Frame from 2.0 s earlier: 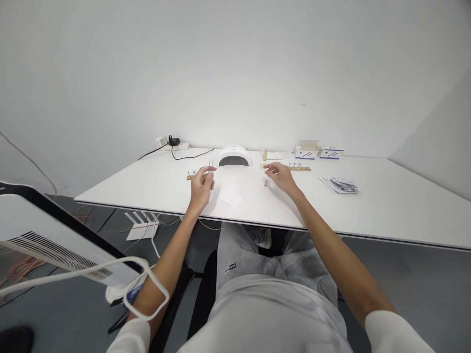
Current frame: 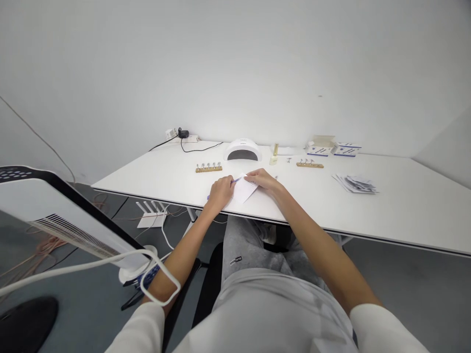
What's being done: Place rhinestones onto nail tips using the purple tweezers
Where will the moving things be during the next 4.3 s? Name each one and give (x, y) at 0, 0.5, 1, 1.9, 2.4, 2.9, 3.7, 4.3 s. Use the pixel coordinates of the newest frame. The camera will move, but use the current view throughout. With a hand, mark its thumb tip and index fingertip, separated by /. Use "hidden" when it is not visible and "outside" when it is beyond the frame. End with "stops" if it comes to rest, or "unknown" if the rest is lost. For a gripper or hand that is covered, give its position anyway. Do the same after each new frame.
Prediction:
purple tweezers: (224, 188) (224, 188) (224, 188) (223, 187) (228, 183) (230, 182) (239, 188) (240, 189)
nail tip on small metal stand: (277, 177) (277, 177) (277, 177) (277, 177) (277, 178) (276, 179) (264, 186) (264, 188)
left hand: (234, 182)/(234, 184) (235, 182)/(235, 185) (235, 182)/(234, 184) (234, 181)/(233, 185) (234, 178)/(236, 178) (239, 179)/(239, 181) (250, 186)/(253, 185) (251, 187)/(253, 186)
right hand: (244, 178)/(244, 180) (244, 179)/(244, 180) (244, 179)/(244, 180) (243, 178)/(242, 181) (266, 165)/(259, 161) (278, 182)/(275, 178) (263, 186)/(263, 185) (262, 187)/(263, 187)

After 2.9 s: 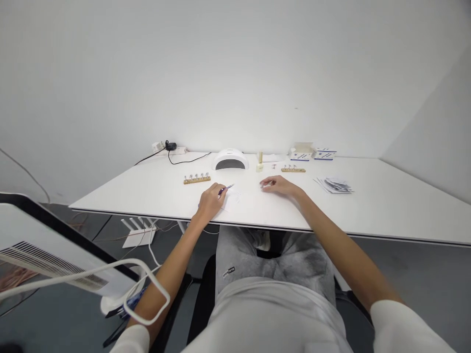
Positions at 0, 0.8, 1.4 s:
purple tweezers: (219, 192) (227, 197) (228, 199)
nail tip on small metal stand: (262, 186) (250, 194) (249, 196)
left hand: (226, 189)/(227, 190) (237, 195)/(240, 193) (239, 196)/(241, 195)
right hand: (264, 189)/(262, 185) (250, 194)/(250, 193) (249, 195)/(250, 195)

